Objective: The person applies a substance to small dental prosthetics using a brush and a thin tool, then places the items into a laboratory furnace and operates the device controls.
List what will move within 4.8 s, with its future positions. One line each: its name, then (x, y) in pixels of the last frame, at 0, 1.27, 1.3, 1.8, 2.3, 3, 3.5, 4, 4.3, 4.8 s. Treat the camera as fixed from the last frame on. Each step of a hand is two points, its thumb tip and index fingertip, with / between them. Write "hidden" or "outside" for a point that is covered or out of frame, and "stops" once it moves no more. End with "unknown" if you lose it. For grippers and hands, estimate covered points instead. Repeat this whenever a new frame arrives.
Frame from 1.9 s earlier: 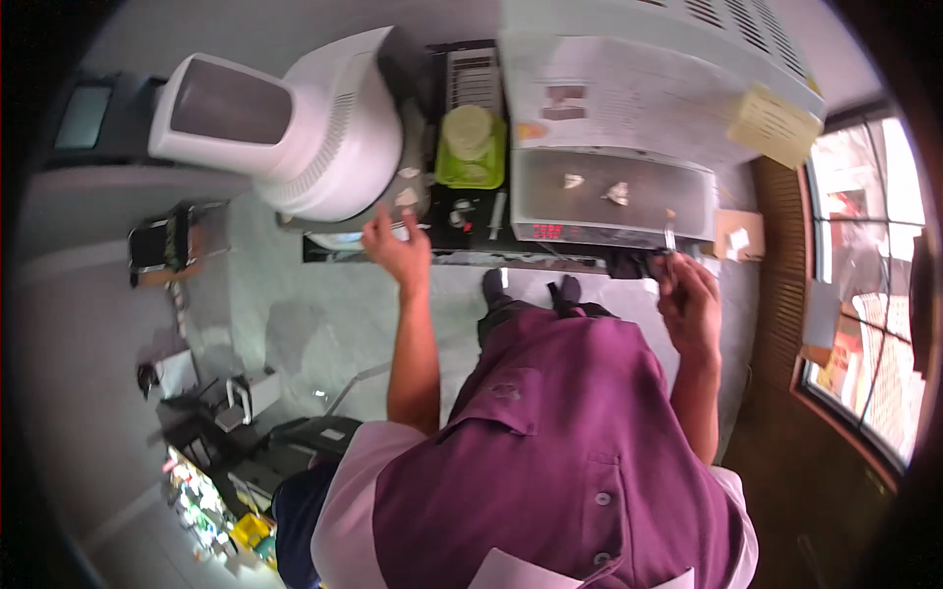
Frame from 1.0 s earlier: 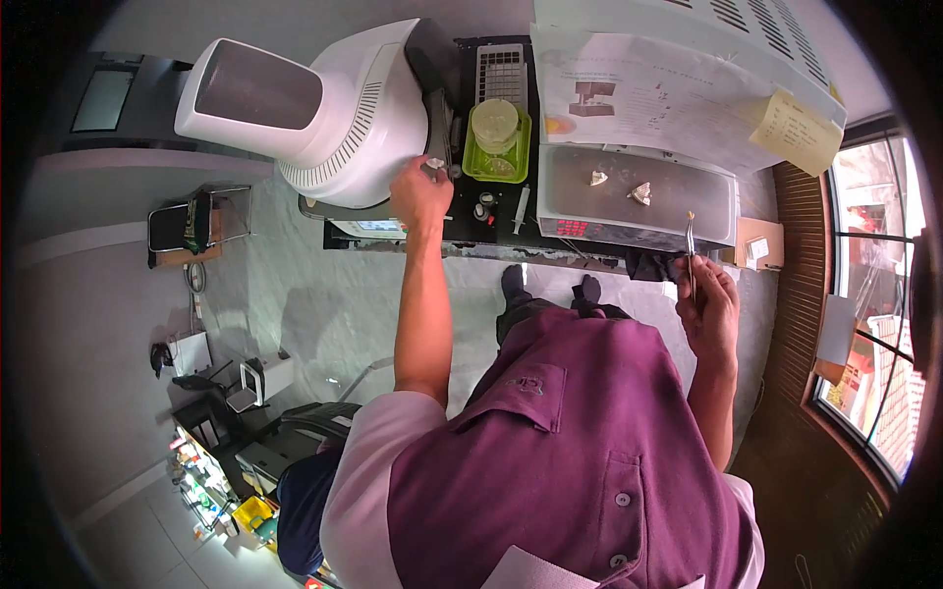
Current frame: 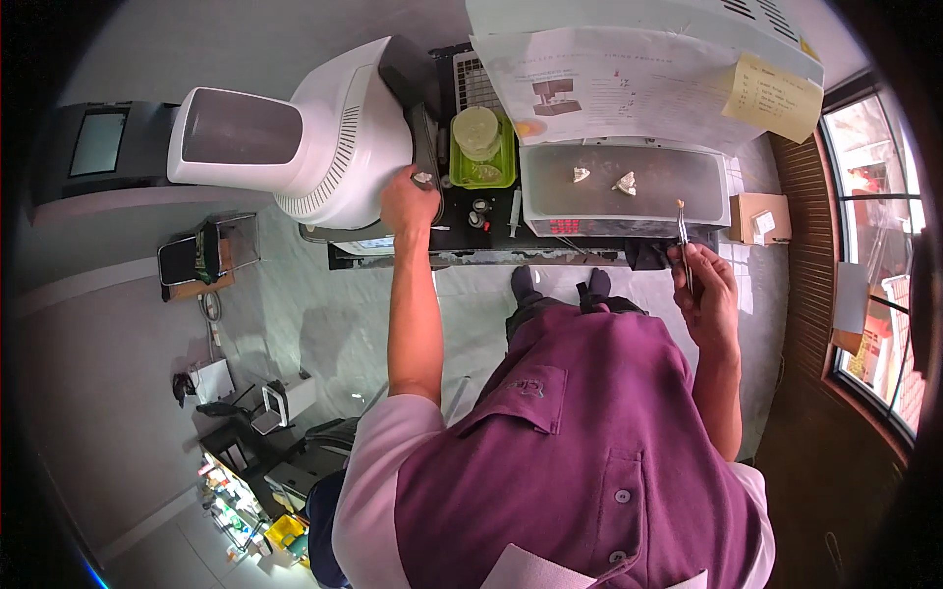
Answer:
metal tweezers: (684, 247) (656, 231) (656, 230) (652, 239) (644, 244) (644, 246) (642, 248) (645, 248) (647, 248) (638, 231)
small dental crown: (681, 203) (646, 192) (646, 192) (635, 200) (625, 210) (625, 214) (623, 215) (627, 216) (626, 213) (621, 208)
white ceramic firing stand with pin: (625, 183) (624, 185) (626, 184) (631, 220) (626, 227) (626, 226) (624, 227) (623, 225) (622, 222) (615, 216)
off-white triangular ceramic firing stand: (423, 178) (425, 201) stops
left hand: (427, 179)/(415, 164) (632, 194)/(616, 166) (632, 193)/(617, 167) (634, 231)/(618, 207) (635, 242)/(615, 218) (636, 241)/(614, 219) (637, 241)/(613, 218) (633, 235)/(615, 215) (633, 232)/(617, 213) (632, 226)/(613, 206)
right hand: (693, 241)/(675, 251) (665, 227)/(647, 237) (664, 226)/(646, 236) (661, 236)/(646, 254) (655, 242)/(639, 263) (653, 249)/(638, 267) (652, 247)/(638, 269) (655, 247)/(642, 269) (659, 241)/(644, 265) (649, 231)/(644, 265)

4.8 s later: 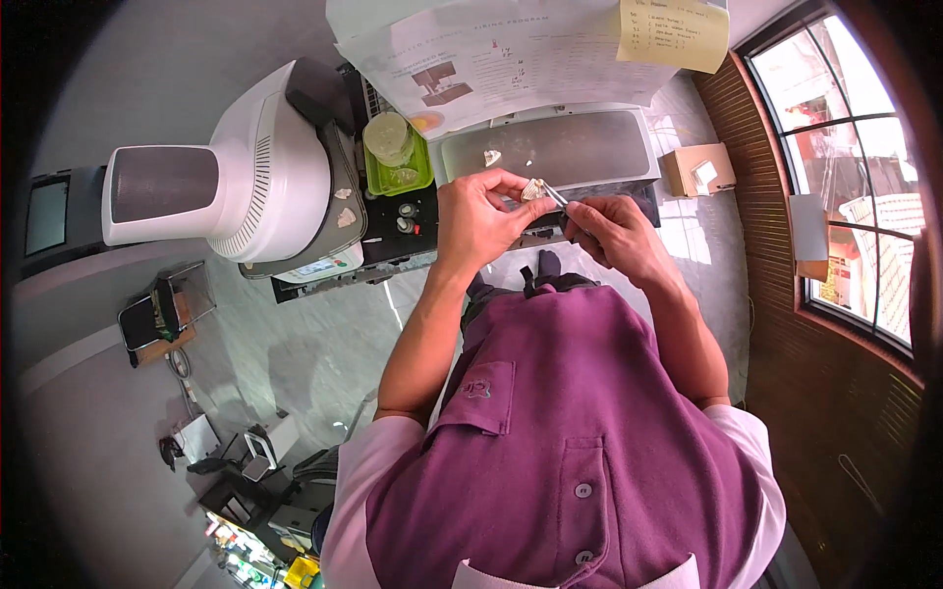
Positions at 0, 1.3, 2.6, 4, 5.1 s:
metal tweezers: (561, 202) (559, 197) (554, 189) (557, 189) (545, 179)
small dental crown: (539, 183) (537, 179) (533, 175) (535, 174) (521, 166)
white ceramic firing stand with pin: (530, 191) (528, 186) (527, 184) (529, 183) (517, 175)
left hand: (553, 198)/(532, 182) (549, 194)/(528, 177) (549, 190)/(528, 174) (549, 189)/(529, 174) (536, 180)/(515, 165)
right hand: (573, 200)/(575, 235) (571, 196)/(568, 229) (565, 189)/(572, 226) (572, 186)/(574, 221) (557, 182)/(575, 205)

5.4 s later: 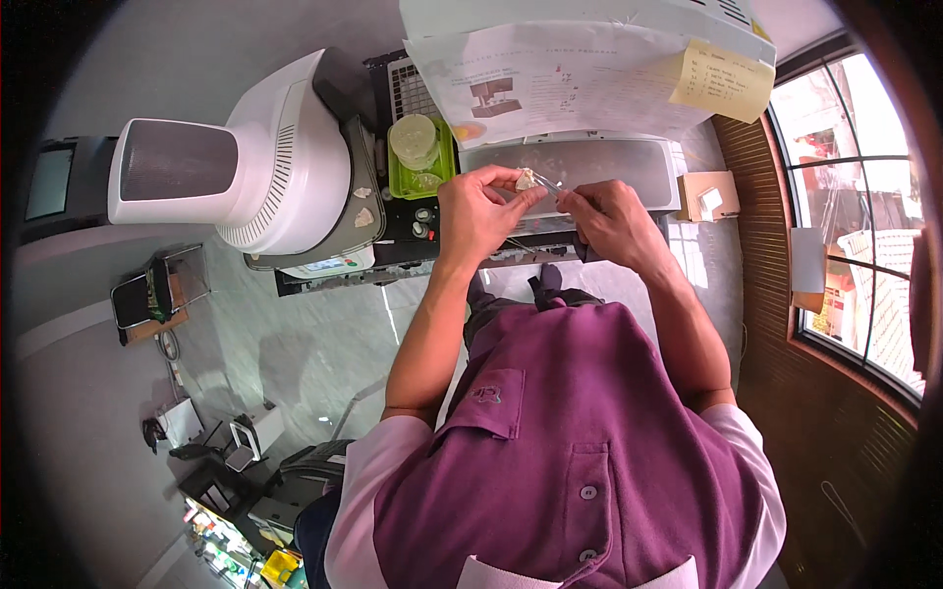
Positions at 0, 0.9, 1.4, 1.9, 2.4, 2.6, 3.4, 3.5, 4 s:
metal tweezers: (550, 184) (532, 178) (538, 181) (553, 176) (552, 178) (547, 183) (541, 182) (541, 179) (585, 178)
small dental crown: (528, 172) (508, 167) (510, 166) (511, 171) (496, 200) (498, 203) (475, 204) (472, 204) (457, 205)
white ceramic firing stand with pin: (525, 181) (507, 176) (509, 177) (507, 181) (503, 207) (503, 211) (501, 205) (501, 205) (480, 207)
left hand: (544, 189)/(520, 172) (527, 183)/(503, 166) (525, 182)/(502, 166) (521, 191)/(504, 167) (519, 217)/(513, 188) (521, 222)/(514, 188) (521, 223)/(515, 189) (519, 222)/(513, 189) (484, 223)/(481, 185)
right hand: (566, 191)/(571, 208) (546, 178)/(568, 202) (549, 184)/(571, 204) (559, 190)/(570, 201) (530, 200)/(532, 199) (526, 207)/(526, 205) (520, 205)/(520, 203) (520, 204)/(522, 201) (590, 194)/(588, 193)

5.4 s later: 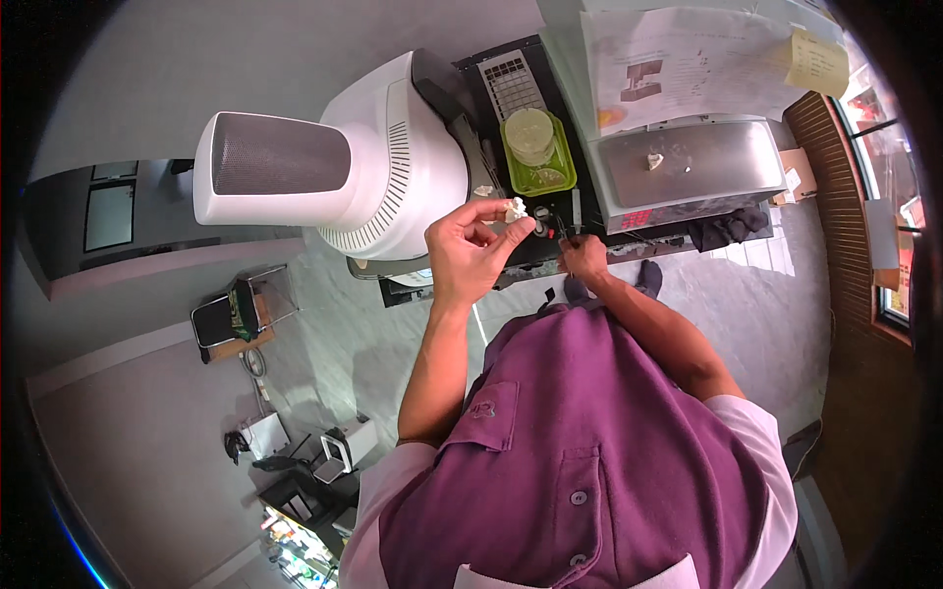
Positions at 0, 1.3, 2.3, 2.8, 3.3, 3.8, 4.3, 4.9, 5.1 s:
white ceramic firing stand with pin: (516, 212) (509, 213) (386, 269) (380, 267) (461, 248) (497, 238) (524, 230) (554, 182) (559, 171)
left hand: (527, 216)/(511, 204) (525, 218)/(499, 204) (399, 272)/(381, 265) (391, 269)/(374, 262) (466, 261)/(447, 241) (499, 253)/(485, 227) (520, 254)/(497, 218) (472, 287)/(425, 289) (480, 284)/(428, 283)
right hand: (558, 238)/(562, 244) (571, 239)/(583, 237) (515, 270)/(473, 248) (502, 271)/(484, 255) (485, 243)/(475, 226) (507, 226)/(500, 219) (536, 216)/(533, 214) (562, 181)/(556, 176) (567, 172)/(562, 167)

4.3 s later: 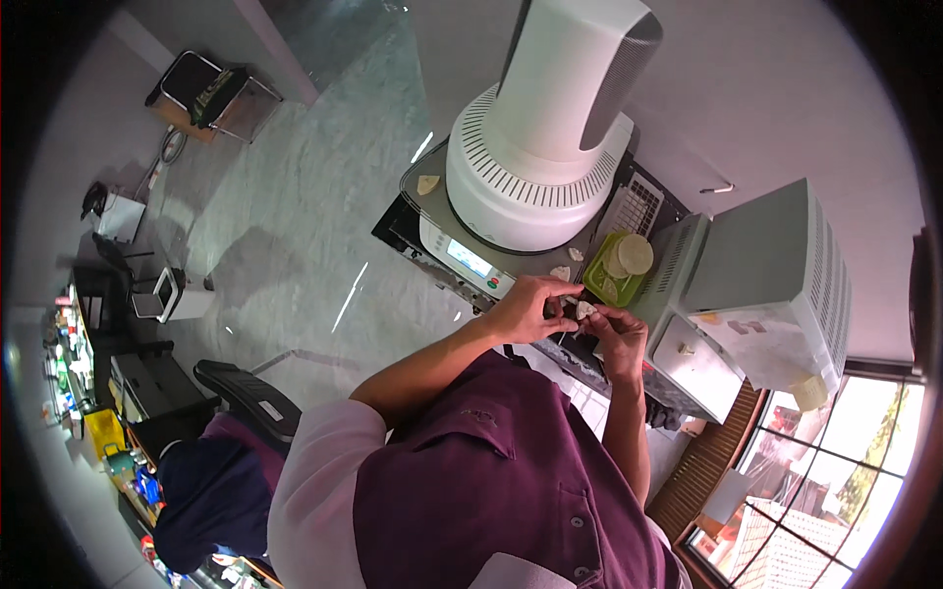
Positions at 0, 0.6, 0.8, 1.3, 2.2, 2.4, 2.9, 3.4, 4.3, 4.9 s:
white ceramic firing stand with pin: (584, 311) (625, 302) (633, 298) (639, 292) (639, 293) (646, 290) (649, 281) (655, 284) (663, 272) (666, 279)
left hand: (573, 325)/(581, 287) (464, 294)/(431, 258) (471, 298)/(437, 256) (480, 297)/(445, 251) (476, 296)/(442, 249) (476, 292)/(437, 249) (475, 298)/(451, 253) (475, 309)/(473, 265) (473, 299)/(447, 249) (472, 297)/(456, 247)
right hand: (596, 309)/(592, 304) (631, 307)/(631, 300) (637, 304)/(637, 298) (644, 300)/(645, 294) (646, 300)/(646, 294) (652, 300)/(653, 292) (659, 293)/(660, 285) (663, 295)/(665, 287) (668, 283)/(669, 275) (671, 289)/(673, 281)

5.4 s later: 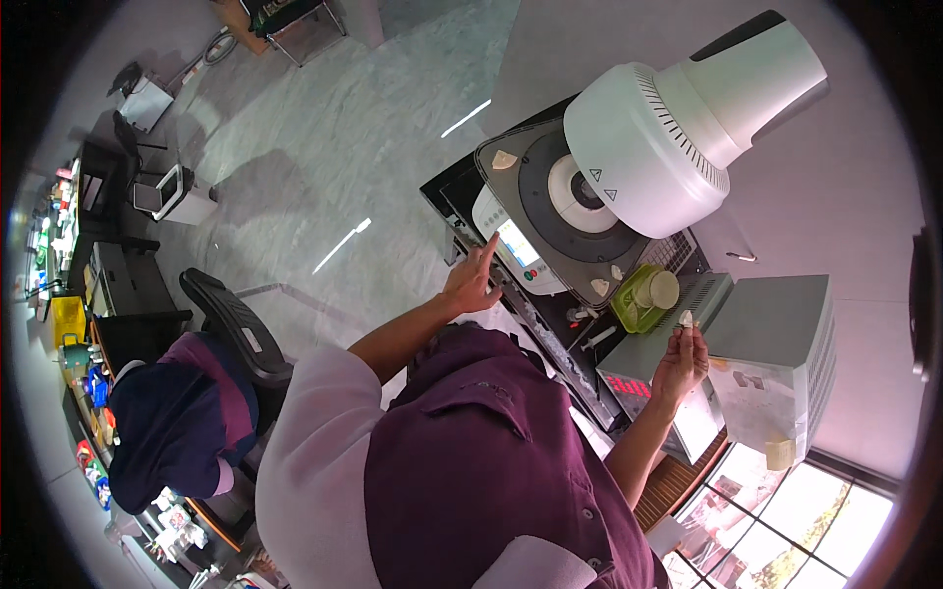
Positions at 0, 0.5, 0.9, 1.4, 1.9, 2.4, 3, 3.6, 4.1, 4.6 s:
white ceramic firing stand with pin: (685, 320) (686, 319) (671, 292) (622, 261) (611, 254) (597, 253) (590, 253) (588, 210) hidden hidden
left hand: (497, 285)/(492, 230) (485, 290)/(488, 265) (488, 289)/(491, 266) (583, 269)/(582, 255) (610, 252)/(608, 243) (597, 243)/(598, 239) (584, 244)/(587, 237) (489, 250)/(490, 242) (457, 274)/(460, 265) (454, 273)/(455, 264)
right hand: (688, 330)/(691, 323) (688, 330)/(692, 324) (677, 302)/(677, 297) (634, 267)/(633, 264) (620, 261)/(618, 257) (618, 263)/(619, 255) (598, 265)/(606, 253) (587, 216)/(592, 212) (589, 194)/(609, 189) (590, 192)/(605, 187)

